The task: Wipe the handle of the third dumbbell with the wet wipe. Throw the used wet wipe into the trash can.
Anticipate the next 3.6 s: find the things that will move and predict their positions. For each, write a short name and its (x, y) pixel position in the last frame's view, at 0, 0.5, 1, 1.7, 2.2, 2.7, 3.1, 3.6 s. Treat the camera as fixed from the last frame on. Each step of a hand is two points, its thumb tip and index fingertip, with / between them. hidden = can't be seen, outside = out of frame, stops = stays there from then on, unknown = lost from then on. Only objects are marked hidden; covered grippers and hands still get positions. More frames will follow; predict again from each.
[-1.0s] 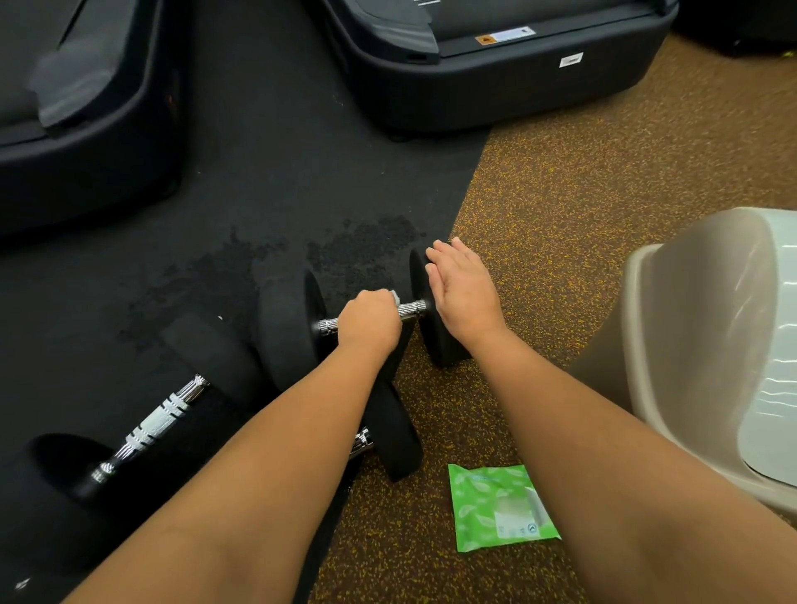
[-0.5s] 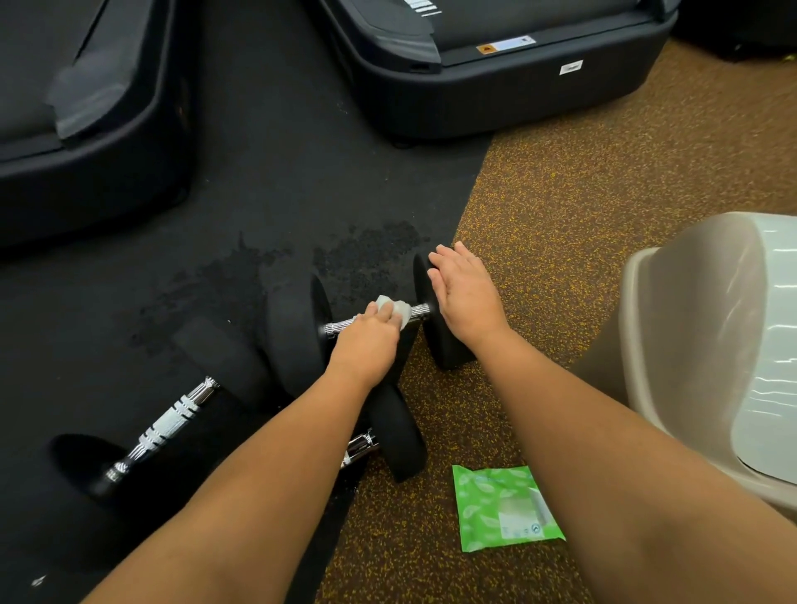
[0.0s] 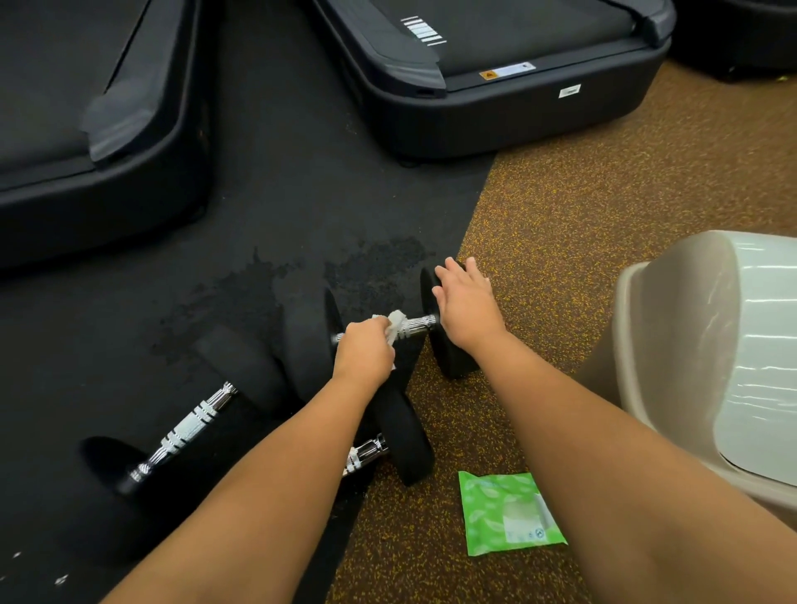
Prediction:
white wet wipe: (395, 326) (416, 305) (466, 260) (737, 249) outside (795, 421) (767, 431) hidden
pale trash can swing lid: (762, 361) (762, 361) (762, 361) (762, 361) (762, 361) (779, 302) (763, 293) (771, 304)
left hand: (379, 334)/(386, 326) (398, 291)/(418, 283) (502, 258)/(474, 234) (730, 231)/(730, 193) outside outside (774, 330)/(770, 304) (786, 331)/(771, 306)
right hand: (438, 283)/(439, 263) (421, 285)/(429, 257) (468, 244)/(475, 227) (761, 219)/(776, 180) outside outside outside/(756, 387) (795, 377)/(770, 366)

